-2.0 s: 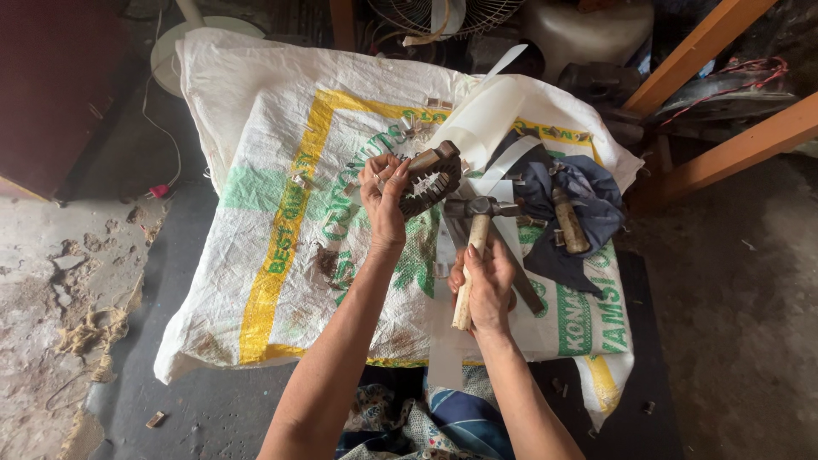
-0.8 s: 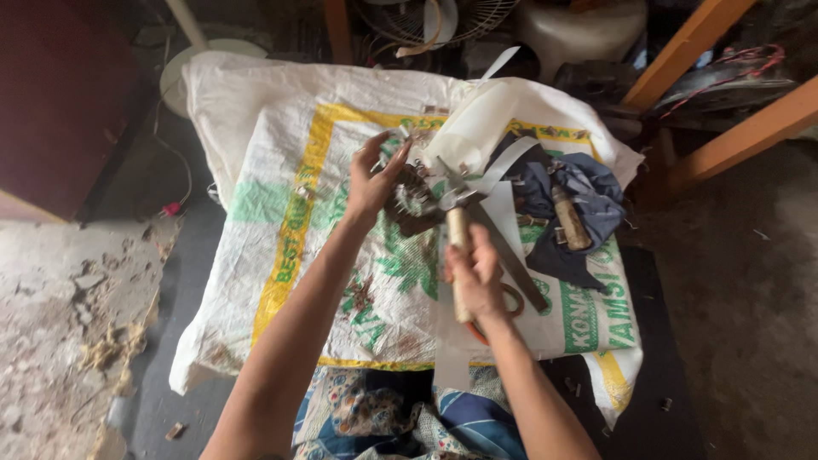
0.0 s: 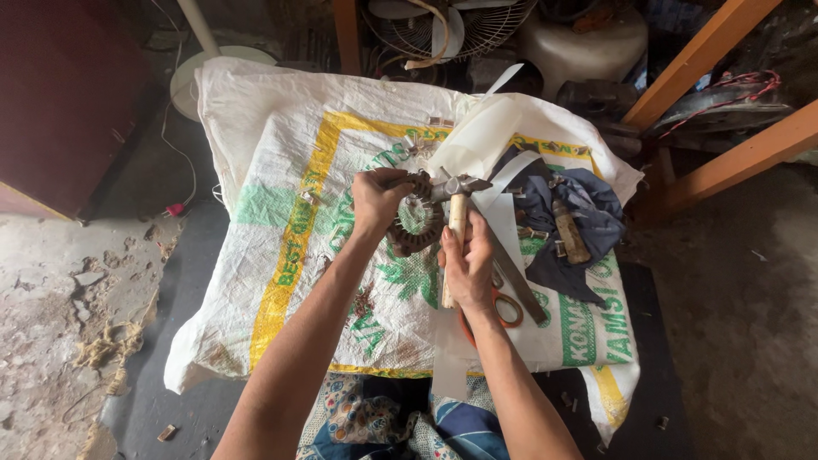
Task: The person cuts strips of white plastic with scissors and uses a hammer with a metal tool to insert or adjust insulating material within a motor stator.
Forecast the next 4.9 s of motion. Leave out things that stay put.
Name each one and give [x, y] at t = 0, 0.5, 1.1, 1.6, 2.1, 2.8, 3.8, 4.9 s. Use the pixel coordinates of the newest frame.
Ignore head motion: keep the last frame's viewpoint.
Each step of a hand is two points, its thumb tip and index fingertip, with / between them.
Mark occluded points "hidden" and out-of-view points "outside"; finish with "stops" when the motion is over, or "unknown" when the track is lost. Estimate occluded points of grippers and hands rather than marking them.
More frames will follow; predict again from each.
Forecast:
wooden-handled hammer: [456, 227] [450, 226] [457, 222] [455, 224] [454, 242] [489, 243] [458, 259] [446, 260]
left hand: [406, 188]/[401, 173] [406, 188]/[404, 173] [404, 190]/[402, 176] [403, 185]/[402, 171] [404, 189]/[403, 175] [457, 206]/[445, 183] [419, 176]/[404, 191] [420, 178]/[400, 194]
right hand: [444, 227]/[453, 207] [441, 223]/[449, 203] [446, 224]/[453, 203] [443, 223]/[451, 205] [448, 239]/[455, 222] [489, 233]/[484, 227] [454, 259]/[463, 237] [446, 256]/[455, 234]

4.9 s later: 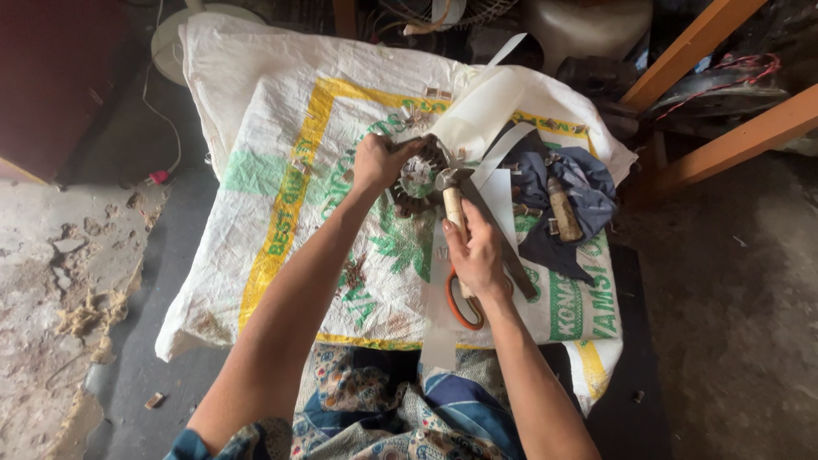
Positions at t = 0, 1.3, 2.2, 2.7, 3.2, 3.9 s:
rusty motor stator: [417, 176] [398, 170] [400, 167] [402, 167] [400, 168] [386, 160]
wooden-handled hammer: [455, 218] [481, 173] [464, 175] stops
long metal file: [504, 248] [504, 248] [504, 248] [459, 187] [532, 226] [500, 250]
left hand: [422, 145]/[402, 161] [397, 198]/[382, 170] [393, 199]/[387, 195] [391, 199]/[386, 200] [392, 199]/[383, 199] [391, 197]/[386, 190]
right hand: [448, 222]/[457, 201] [487, 195]/[501, 188] [456, 200]/[467, 184] [474, 205]/[469, 164] [496, 213]/[474, 186] [461, 233]/[449, 204]

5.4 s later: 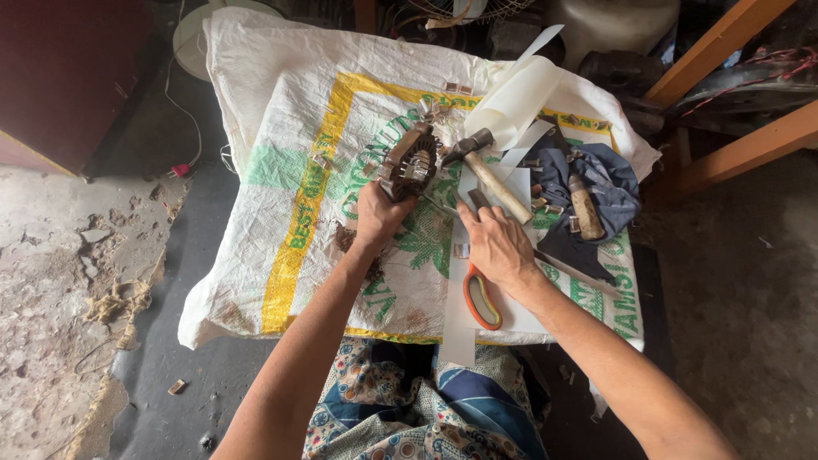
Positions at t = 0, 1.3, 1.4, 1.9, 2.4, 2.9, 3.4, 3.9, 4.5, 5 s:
long metal file: [532, 252] [525, 249] [525, 252] [520, 257] [514, 265] [510, 265] [514, 269] stops
right hand: [479, 232]/[464, 203] [473, 225]/[464, 204] [470, 225]/[461, 205] [462, 219]/[440, 199] [463, 231]/[442, 210] [451, 236]/[440, 214] [451, 235]/[441, 212] [456, 233]/[440, 208] [455, 237]/[446, 210] [463, 235]/[441, 210]

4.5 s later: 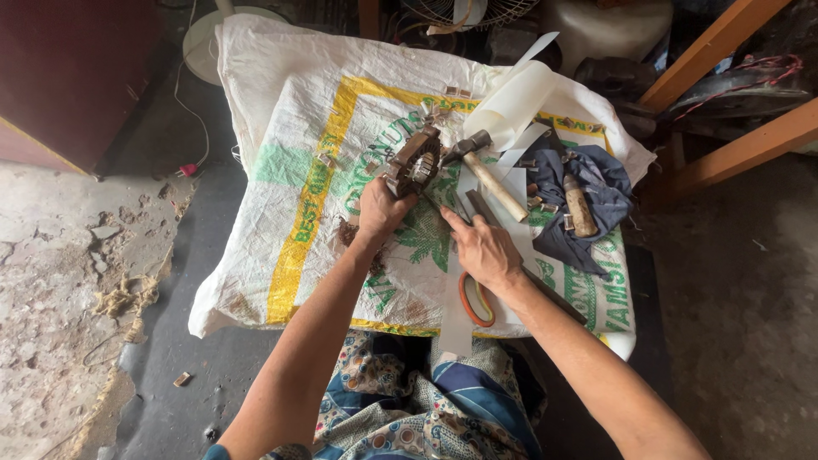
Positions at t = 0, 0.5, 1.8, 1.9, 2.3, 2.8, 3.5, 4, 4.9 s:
long metal file: [515, 266] [514, 260] [490, 238] [490, 240] [485, 236] [491, 246] [560, 236] [514, 219] [514, 219]
left hand: [412, 195]/[394, 191] [410, 198]/[399, 194] [412, 203]/[400, 191] [413, 202]/[401, 186] [411, 203]/[402, 190] [413, 206]/[401, 195] [414, 205]/[402, 194] [398, 200]/[407, 185] [393, 189]/[404, 177]
right hand: [454, 235]/[445, 209] [462, 233]/[440, 209] [452, 229]/[447, 215] [450, 228]/[445, 212] [451, 231]/[445, 216] [456, 227]/[447, 216] [484, 206]/[479, 186] [453, 189]/[454, 180] [433, 199]/[430, 199]

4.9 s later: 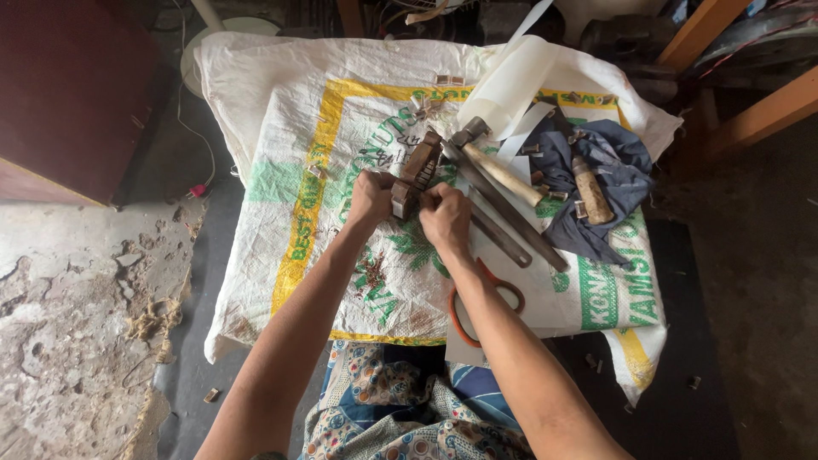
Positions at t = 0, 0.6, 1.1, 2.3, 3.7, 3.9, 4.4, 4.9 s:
left hand: [387, 192]/[398, 179] [393, 185]/[398, 182] [392, 182]/[387, 178] [389, 191]/[402, 182] [386, 213]/[400, 202] [402, 225]/[407, 207] [411, 220]/[403, 204] [409, 218]/[401, 201]

